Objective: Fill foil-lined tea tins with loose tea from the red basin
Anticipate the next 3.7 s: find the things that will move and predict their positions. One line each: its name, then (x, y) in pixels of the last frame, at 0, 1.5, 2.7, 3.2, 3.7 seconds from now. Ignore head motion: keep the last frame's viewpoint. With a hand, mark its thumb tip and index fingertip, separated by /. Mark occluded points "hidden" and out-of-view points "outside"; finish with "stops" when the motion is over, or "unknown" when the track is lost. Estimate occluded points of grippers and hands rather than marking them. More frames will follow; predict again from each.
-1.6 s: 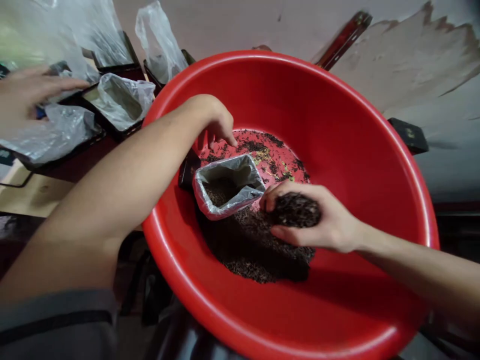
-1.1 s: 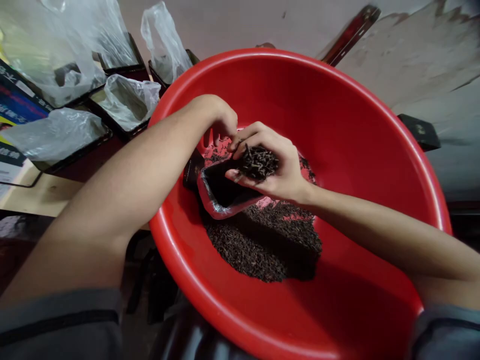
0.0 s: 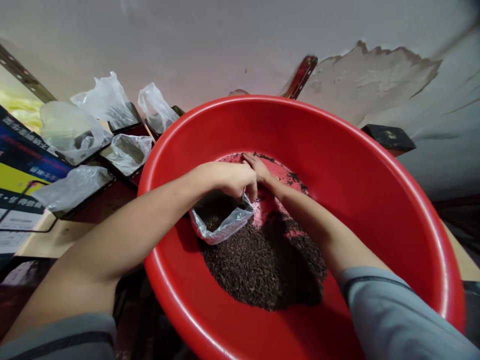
red foil-lined tea tin: (221, 216) (213, 176) (211, 175) (210, 180) (215, 178)
left hand: (236, 195)/(253, 207) (206, 156)/(213, 156) (223, 144)/(212, 150) (210, 156)/(210, 158) (224, 150)/(211, 151)
right hand: (240, 164)/(240, 158) (230, 200)/(220, 192) (196, 207)/(199, 218) (191, 147)/(204, 165) (212, 254)/(210, 244)

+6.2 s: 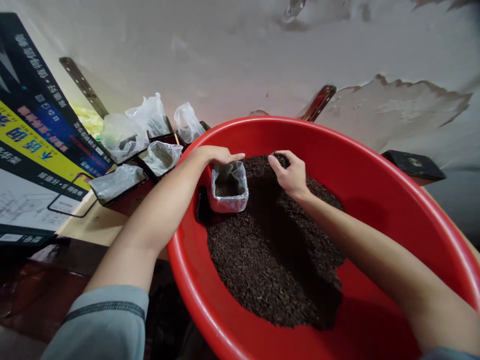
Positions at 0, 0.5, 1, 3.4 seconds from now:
left hand: (247, 156)/(226, 165) (228, 167)/(231, 171) (224, 175)/(232, 174) (222, 173)/(226, 172)
right hand: (270, 157)/(271, 156) (235, 146)/(235, 147) (279, 173)/(291, 167) (267, 179)/(266, 175)

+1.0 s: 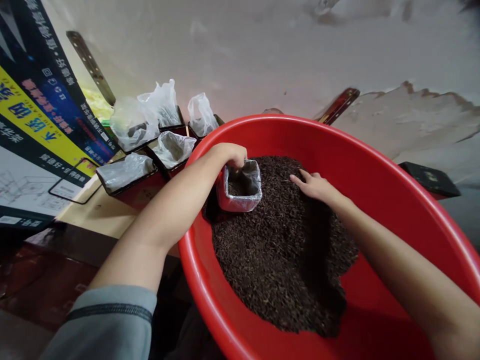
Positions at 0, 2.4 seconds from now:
right hand: (290, 175)/(302, 169) (279, 180)/(277, 175)

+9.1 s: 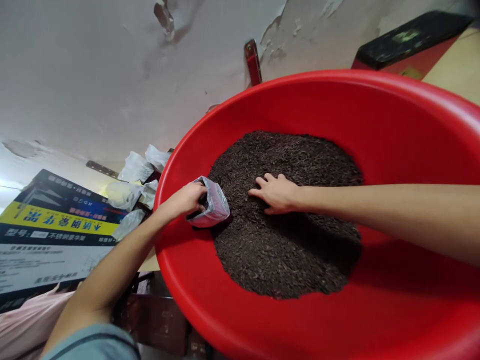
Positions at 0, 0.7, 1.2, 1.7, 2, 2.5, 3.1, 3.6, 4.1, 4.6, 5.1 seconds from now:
left hand: (201, 209)/(210, 200) (202, 207)/(207, 201) (192, 201)/(201, 196) unknown
right hand: (267, 210)/(250, 195) (266, 207)/(251, 199) (265, 205)/(252, 197) (240, 191)/(234, 185) (202, 194)/(193, 187) (187, 194)/(186, 191) (262, 215)/(256, 188) (258, 214)/(253, 191) (257, 213)/(253, 192) (257, 215)/(256, 197) (260, 217)/(253, 200)

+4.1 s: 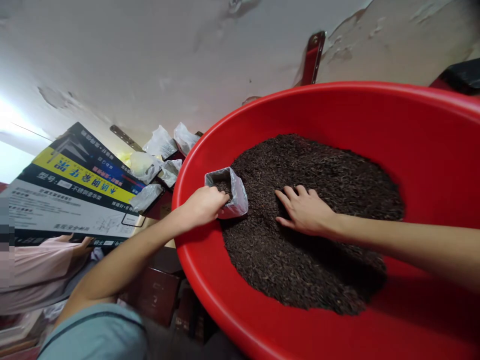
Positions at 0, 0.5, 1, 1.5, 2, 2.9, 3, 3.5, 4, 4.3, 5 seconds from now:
left hand: (218, 207)/(221, 205) (217, 203)/(219, 203) (224, 142)/(208, 159) (219, 142)/(206, 158) (214, 134)/(219, 150) (202, 153)/(211, 153) (202, 154)/(211, 153) (202, 154)/(210, 154) (226, 189)/(226, 165) (237, 217)/(228, 177) (232, 219)/(229, 186)
right hand: (276, 215)/(275, 193) (275, 217)/(277, 199) (277, 220)/(273, 202) (279, 213)/(273, 200) (241, 174)/(248, 165) (200, 174)/(207, 163) (201, 174)/(208, 164) (202, 181)/(207, 172) (247, 186)/(244, 176) (295, 198)/(298, 178) (291, 224)/(285, 201)

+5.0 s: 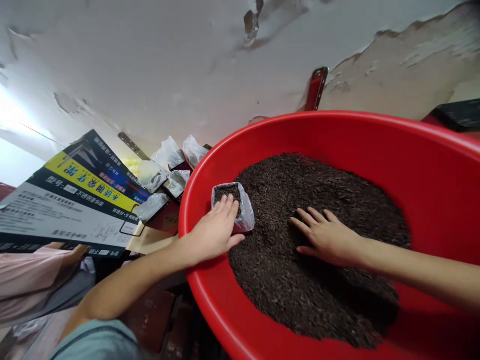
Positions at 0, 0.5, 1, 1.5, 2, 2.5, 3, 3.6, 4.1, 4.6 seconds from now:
left hand: (240, 235)/(238, 200) (229, 187)/(231, 188) (236, 169)/(239, 170) (232, 163)/(237, 164) (224, 159)/(229, 161) (225, 159)/(229, 162) (226, 160)/(230, 163) (224, 155)/(227, 159) (220, 152)/(223, 159) (227, 188)/(226, 203)
right hand: (298, 243)/(291, 218) (293, 233)/(298, 220) (302, 244)/(290, 236) (243, 196)/(241, 193) (207, 219)/(211, 191) (204, 222)/(217, 190) (205, 219)/(216, 189) (205, 206)/(211, 180) (205, 204)/(215, 177) (246, 188)/(241, 202)

